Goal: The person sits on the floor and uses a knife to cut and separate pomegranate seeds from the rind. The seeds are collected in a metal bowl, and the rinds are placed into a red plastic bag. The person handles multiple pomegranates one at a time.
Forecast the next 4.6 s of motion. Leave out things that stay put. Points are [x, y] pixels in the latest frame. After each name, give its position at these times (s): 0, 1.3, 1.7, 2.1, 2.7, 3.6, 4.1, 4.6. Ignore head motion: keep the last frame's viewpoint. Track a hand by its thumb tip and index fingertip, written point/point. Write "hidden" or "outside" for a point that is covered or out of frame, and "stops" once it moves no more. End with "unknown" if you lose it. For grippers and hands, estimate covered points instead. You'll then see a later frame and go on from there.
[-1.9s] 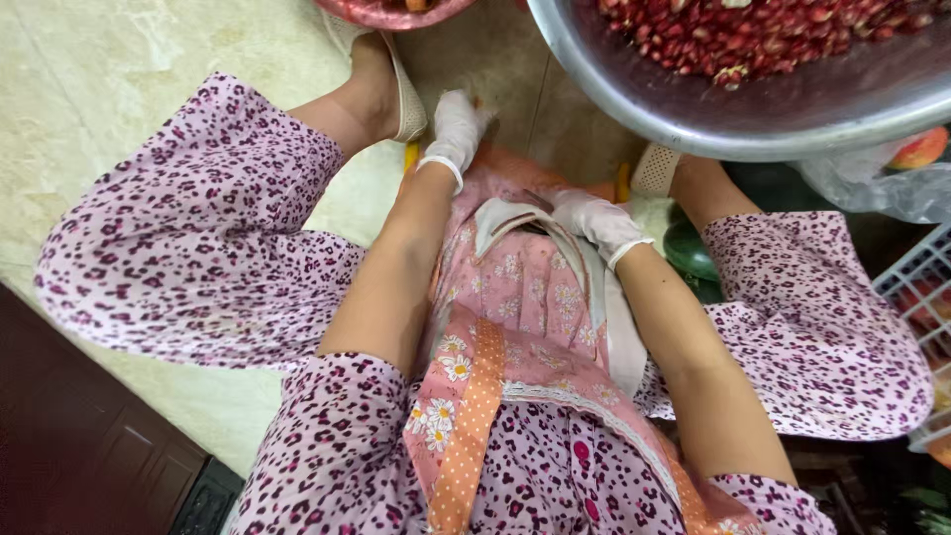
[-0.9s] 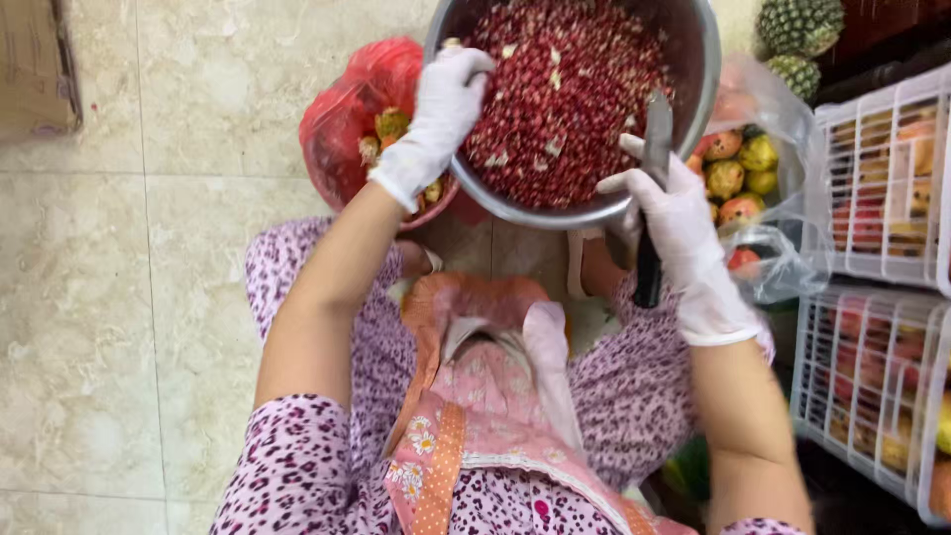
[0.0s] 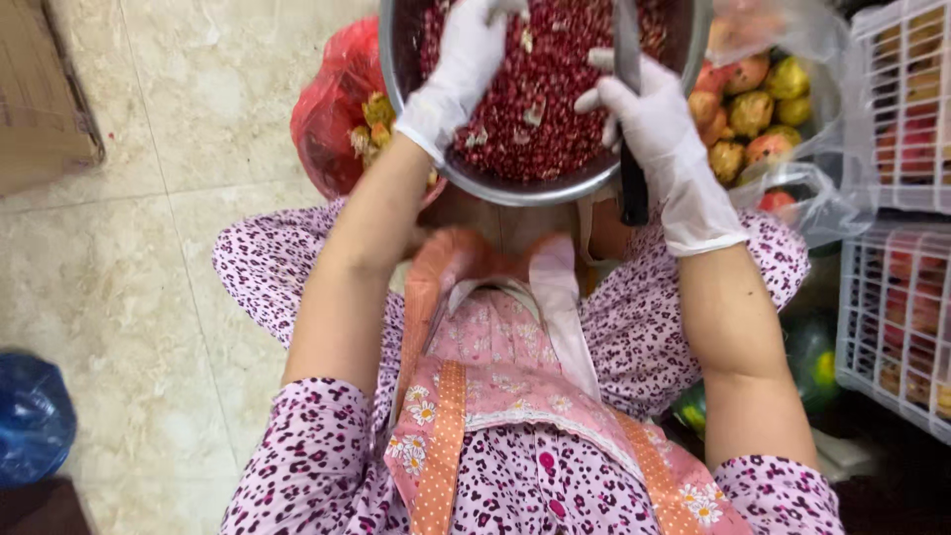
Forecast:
black-handled knife: [630, 101] [641, 93] [650, 91] [649, 88] [642, 103] [581, 126] [570, 120] [592, 118]
pale scraps of pomegranate rind and pith: hidden hidden [508, 60] hidden hidden [499, 148] [511, 147] hidden
left hand: [517, 10]/outside [517, 87]/[534, 84] [513, 49]/[513, 33] [511, 42]/[506, 46] [491, 117]/[484, 116] [522, 117]/[529, 117] [526, 116]/[535, 119] [433, 35]/[438, 27]
right hand: [606, 85]/[596, 56] [620, 67]/[608, 41] [630, 62]/[621, 37] [628, 61]/[619, 36] [620, 67]/[608, 42] [537, 133]/[547, 109] [532, 137]/[542, 103] [559, 123]/[563, 88]

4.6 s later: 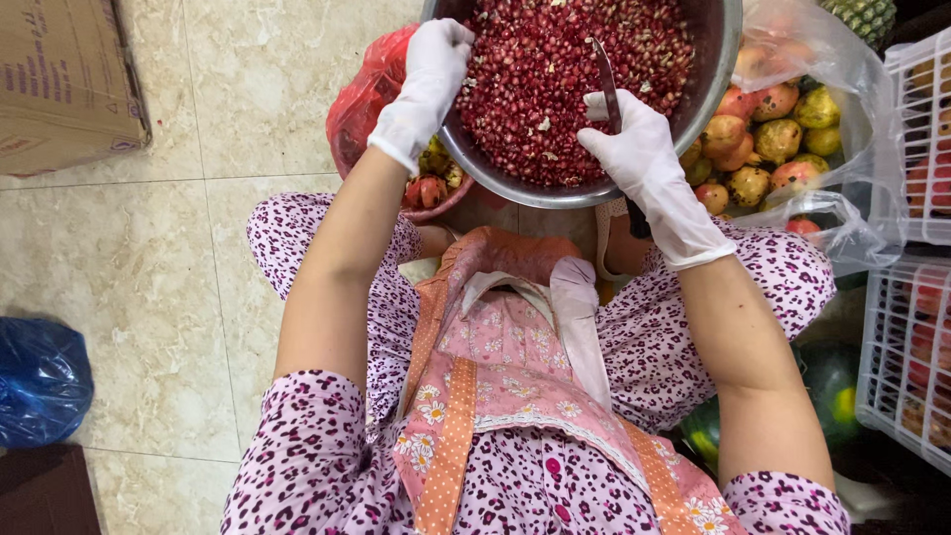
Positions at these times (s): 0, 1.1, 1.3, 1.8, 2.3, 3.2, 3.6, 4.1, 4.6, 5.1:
black-handled knife: [617, 131] [626, 121] [626, 121] [630, 120] [637, 120] [676, 111] [683, 102] [698, 98] [711, 99] [638, 96]
pale scraps of pomegranate rind and pith: hidden hidden hidden [535, 126] hidden hidden hidden hidden [381, 118] hidden
left hand: [467, 43]/[473, 36] [514, 68]/[522, 63] [517, 97]/[520, 92] [527, 110]/[525, 110] [538, 121]/[546, 116] [557, 9]/outside [563, 5]/outside [585, 5]/[583, 11] [351, 69]/[375, 78] [365, 100]/[390, 84]
right hand: [583, 133]/[590, 101] [594, 118]/[594, 93] [593, 116]/[593, 88] [598, 113]/[600, 90] [605, 109]/[607, 87] [638, 98]/[644, 75] [647, 85]/[651, 65] [664, 74]/[666, 54] [673, 74]/[672, 55] [606, 76]/[603, 63]

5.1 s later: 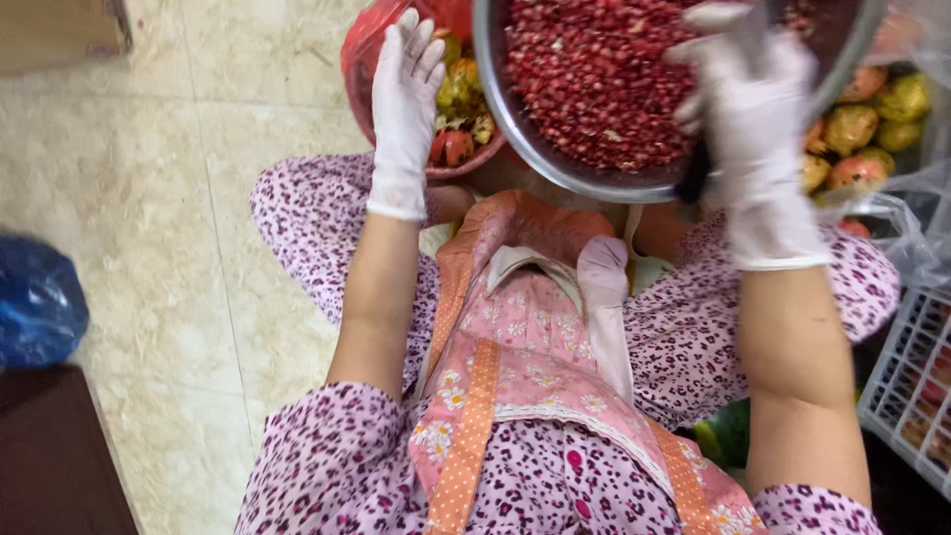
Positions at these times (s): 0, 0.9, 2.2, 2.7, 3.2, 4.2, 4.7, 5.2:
black-handled knife: [731, 82] hidden [765, 94] [687, 109] [629, 121] [640, 119] [633, 116] [622, 120]
yellow-green pomegranate: hidden hidden [642, 106] [568, 63] [598, 71] [583, 90] [590, 81] [569, 87]
left hand: [394, 33]/[422, 13] [620, 85]/[645, 65] [621, 47]/[667, 59] [565, 93]/[575, 4] [605, 130]/[609, 13] [568, 33]/[613, 78] [611, 115]/[596, 31] [552, 25]/[604, 75]
right hand: [698, 51]/[697, 32] [807, 134]/[831, 120] [722, 97]/[767, 19] [589, 133]/[617, 62] [632, 132]/[642, 71] [630, 152]/[635, 89] [629, 135]/[636, 68] [626, 141]/[622, 85]

